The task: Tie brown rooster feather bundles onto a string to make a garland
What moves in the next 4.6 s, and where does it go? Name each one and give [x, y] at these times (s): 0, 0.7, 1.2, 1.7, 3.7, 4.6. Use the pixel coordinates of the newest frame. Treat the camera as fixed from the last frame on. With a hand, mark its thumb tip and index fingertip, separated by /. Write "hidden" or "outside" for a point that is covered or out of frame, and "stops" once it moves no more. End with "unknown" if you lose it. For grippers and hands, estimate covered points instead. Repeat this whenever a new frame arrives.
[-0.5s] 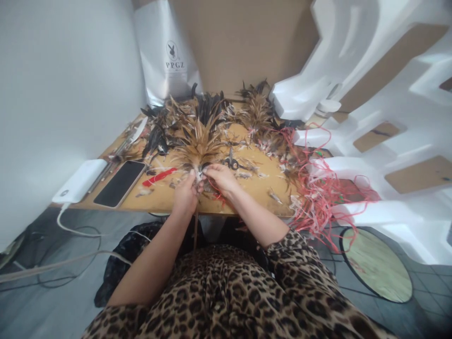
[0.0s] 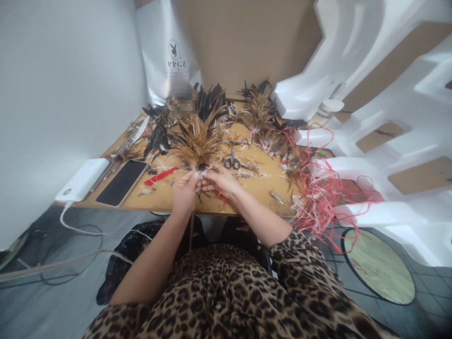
brown and black feather garland on a stick: [198, 143] [208, 146] [220, 160] [184, 127] [178, 123] [204, 154]
red binding string: [220, 196] [241, 218] [241, 193] [246, 175] [216, 230] [209, 189]
left hand: [201, 172]/[201, 176] [196, 177]/[198, 172] [198, 183]/[202, 175] [172, 181]/[168, 182] [177, 164]/[172, 165] [200, 190]/[199, 195]
right hand: [200, 173]/[205, 170] [197, 176]/[198, 183] [196, 161]/[201, 159] [238, 157]/[239, 162] [286, 244]/[280, 241] [209, 188]/[207, 192]

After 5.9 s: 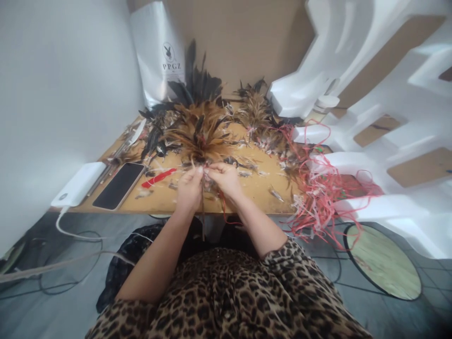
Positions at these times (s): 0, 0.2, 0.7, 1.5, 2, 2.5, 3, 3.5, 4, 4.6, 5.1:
brown and black feather garland on a stick: [201, 134] [203, 133] [189, 136] [190, 142] [189, 141] [195, 142] [194, 138] [199, 139] [199, 138] [194, 134] [194, 133]
red binding string: [223, 203] [228, 208] [228, 194] [228, 194] [227, 194] [227, 194] [228, 193] [227, 192] [227, 192] [225, 194] [215, 197]
small brown feather bundle: hidden hidden [272, 138] [269, 141] [217, 147] [209, 152] [206, 150] hidden hidden hidden hidden
left hand: [203, 168]/[206, 170] [206, 167]/[207, 171] [197, 169]/[194, 171] [195, 172]/[195, 172] [196, 171]/[195, 170] [194, 169]/[196, 173] [199, 167]/[199, 172] [197, 166]/[201, 177] [200, 169]/[202, 173] [199, 168]/[200, 171] [197, 170]/[198, 167]
right hand: [203, 169]/[204, 171] [203, 169]/[204, 173] [264, 151]/[263, 154] [265, 145]/[270, 151] [211, 160]/[224, 160] [206, 168]/[206, 165] [202, 167]/[207, 168] [200, 166]/[203, 166] [200, 167]/[202, 168] [196, 163]/[201, 164] [194, 165]/[201, 172]

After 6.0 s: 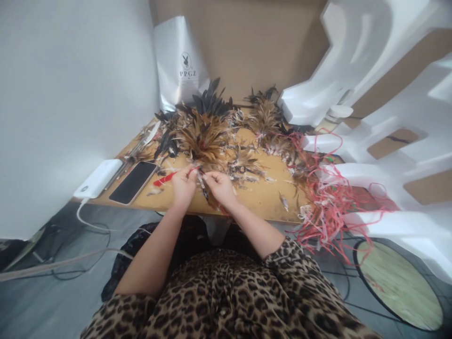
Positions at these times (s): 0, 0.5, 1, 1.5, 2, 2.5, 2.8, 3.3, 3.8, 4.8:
brown and black feather garland on a stick: [203, 137] [228, 159] [212, 170] [202, 134] [202, 141] [198, 146] [203, 135] [212, 139] [206, 143] [196, 142]
red binding string: [220, 209] [246, 198] [235, 197] [224, 195] [225, 212] [221, 214] [221, 216] [222, 208] [227, 205] [234, 195]
left hand: [197, 170]/[199, 167] [205, 181]/[206, 169] [179, 191]/[180, 185] [199, 172]/[196, 172] [201, 177]/[199, 178] [196, 175]/[195, 176] [198, 172]/[197, 163] [205, 170]/[208, 170] [207, 172]/[207, 174] [199, 173]/[199, 174]
right hand: [203, 176]/[201, 181] [207, 160]/[208, 161] unknown

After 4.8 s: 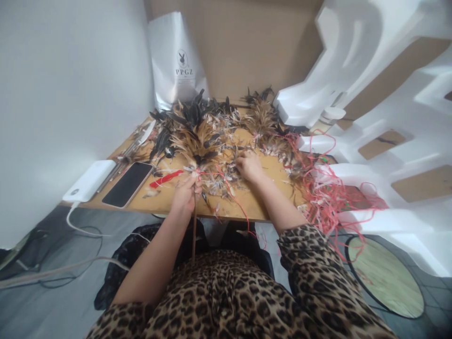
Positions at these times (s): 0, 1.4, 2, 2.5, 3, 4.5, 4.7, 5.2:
brown and black feather garland on a stick: [194, 143] [204, 143] [202, 140] [199, 142] [200, 144] [193, 150] [183, 131] [201, 135]
red binding string: [233, 196] hidden hidden [212, 196] [226, 221] hidden [224, 180] [219, 205]
small brown feather bundle: [239, 158] [208, 158] hidden hidden hidden hidden hidden hidden
left hand: [198, 174]/[197, 175] [207, 174]/[208, 177] [205, 173]/[203, 173] [199, 173]/[196, 171] [195, 175]/[197, 173] [173, 187]/[174, 188] [177, 175]/[177, 180] [199, 176]/[196, 180]
right hand: [237, 165]/[235, 165] [209, 173]/[202, 172] [212, 177]/[206, 172] [203, 177]/[205, 180] [199, 183]/[197, 187] unknown

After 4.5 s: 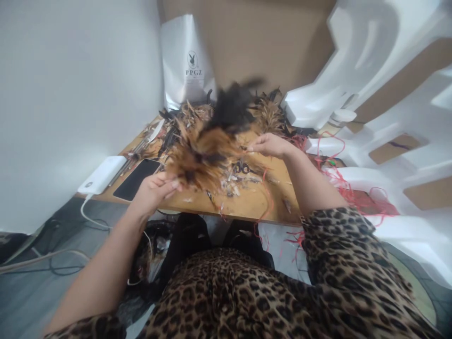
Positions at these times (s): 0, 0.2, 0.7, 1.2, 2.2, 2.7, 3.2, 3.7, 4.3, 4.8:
brown and black feather garland on a stick: [201, 149] [193, 130] [210, 134] [211, 136] [225, 144] [226, 143] [222, 141] [207, 134] [213, 124] [217, 124]
red binding string: hidden [230, 179] [225, 203] [234, 221] [225, 213] [237, 210] [248, 226] [228, 202] [230, 192] [233, 192]
small brown feather bundle: hidden hidden hidden hidden hidden hidden [277, 142] [277, 142] [276, 139] [273, 129]
left hand: [181, 183]/[182, 185] [186, 172]/[185, 176] [207, 173]/[204, 178] [209, 177]/[208, 182] [215, 185]/[213, 171] [219, 178]/[221, 176] [219, 177]/[218, 178] [211, 171]/[208, 175] [216, 156]/[213, 159] [220, 156]/[219, 159]

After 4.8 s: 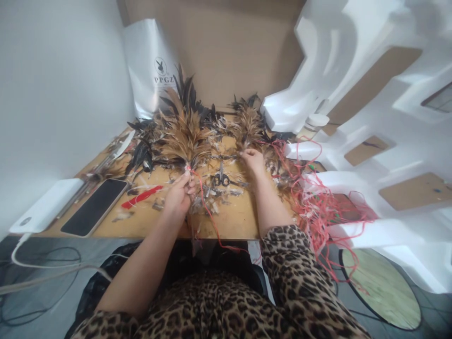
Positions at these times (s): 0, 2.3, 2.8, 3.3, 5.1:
brown and black feather garland on a stick: [185, 137] [202, 144] [203, 145] [194, 150] [172, 152]
red binding string: [208, 212] [212, 221] [222, 219] [222, 224] [215, 216]
small brown feather bundle: [248, 139] [204, 167] [204, 170] [193, 178] hidden
left hand: [192, 172]/[190, 176] [196, 184]/[197, 177] [195, 187]/[196, 178] [185, 189]/[187, 180] [157, 203]/[158, 201]
right hand: [240, 154]/[243, 156] [194, 179]/[200, 178] [193, 181]/[201, 184] [188, 190]/[196, 191] [209, 197]/[208, 187]

